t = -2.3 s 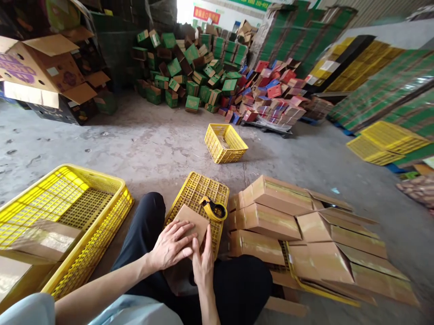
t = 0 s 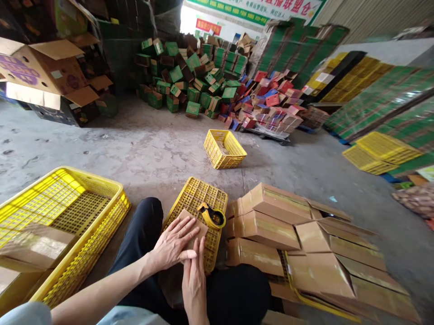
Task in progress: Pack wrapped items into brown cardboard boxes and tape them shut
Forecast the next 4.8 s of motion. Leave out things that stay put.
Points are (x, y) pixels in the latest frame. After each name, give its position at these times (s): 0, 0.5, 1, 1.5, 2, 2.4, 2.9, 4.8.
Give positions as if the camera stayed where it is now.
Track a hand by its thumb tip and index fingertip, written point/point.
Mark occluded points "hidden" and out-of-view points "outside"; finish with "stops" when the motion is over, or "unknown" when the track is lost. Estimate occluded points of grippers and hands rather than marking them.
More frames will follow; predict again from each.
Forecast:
taped brown cardboard box: (187, 237) (187, 236) (187, 238) (186, 238) (188, 239) (186, 240) (185, 238) (202, 248)
left hand: (197, 260)/(201, 227) (193, 251)/(199, 227) (179, 241)/(183, 218) (181, 242)/(182, 218) (185, 258)/(186, 224) (188, 274)/(190, 236) (181, 258)/(185, 232) unknown
right hand: (187, 258)/(198, 240) (192, 246)/(199, 229) (193, 241)/(204, 226) (173, 255)/(183, 236) (180, 258)/(189, 239) (180, 262)/(182, 246) (192, 248)/(196, 232) (233, 262)/(233, 254)

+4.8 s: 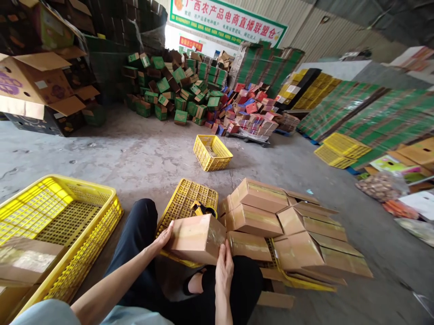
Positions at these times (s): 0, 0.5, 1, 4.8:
taped brown cardboard box: (197, 238) (189, 237) (188, 241) (69, 192)
right hand: (224, 245)/(225, 241) (214, 239)/(214, 237) (213, 237)/(215, 237) unknown

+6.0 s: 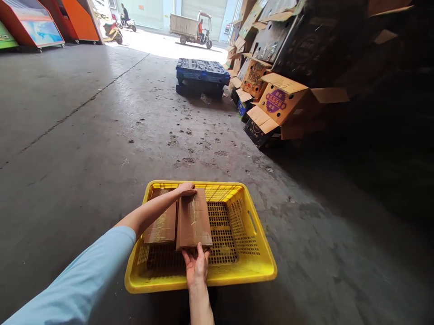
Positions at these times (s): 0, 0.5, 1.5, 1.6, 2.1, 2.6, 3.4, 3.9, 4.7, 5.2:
taped brown cardboard box: (193, 219) (189, 219) (178, 229) stops
left hand: (197, 192)/(194, 191) (195, 210)/(192, 195) (253, 266)/(245, 266) outside unknown
right hand: (201, 239)/(209, 243) (194, 237)/(201, 242) (253, 301)/(250, 281) outside unknown

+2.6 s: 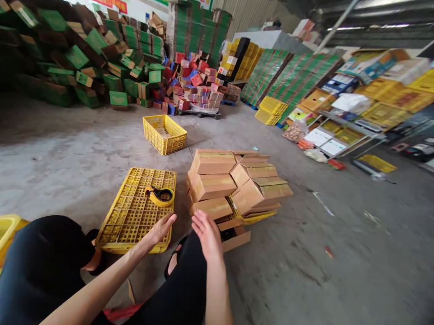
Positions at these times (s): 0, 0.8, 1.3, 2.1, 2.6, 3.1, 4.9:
brown cardboard box with wrapped items: (233, 236) (228, 236) (231, 236) (259, 222) (138, 218) (133, 223) (138, 217)
left hand: (177, 213)/(177, 212) (224, 240)/(223, 242) (222, 237)/(222, 239) (249, 203)/(231, 204) (136, 191)/(127, 200) (127, 207)/(127, 208) (107, 216)/(115, 195)

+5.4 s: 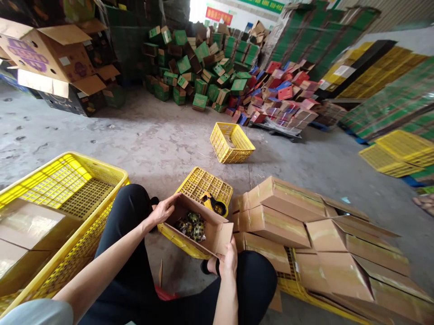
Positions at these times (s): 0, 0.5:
right hand: (227, 242)/(231, 229) (223, 234)/(231, 225)

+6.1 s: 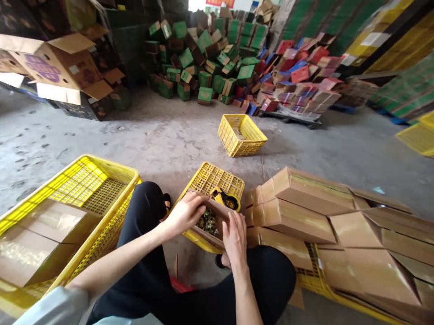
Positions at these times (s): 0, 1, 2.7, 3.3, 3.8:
left hand: (205, 209)/(210, 203) (187, 213)/(192, 191) (185, 200)/(190, 192) (186, 203)/(186, 196) (184, 204)/(186, 200)
right hand: (225, 221)/(227, 210) (235, 221)/(238, 213) (246, 220)/(242, 218) (238, 222)/(234, 222) (232, 221)/(232, 221)

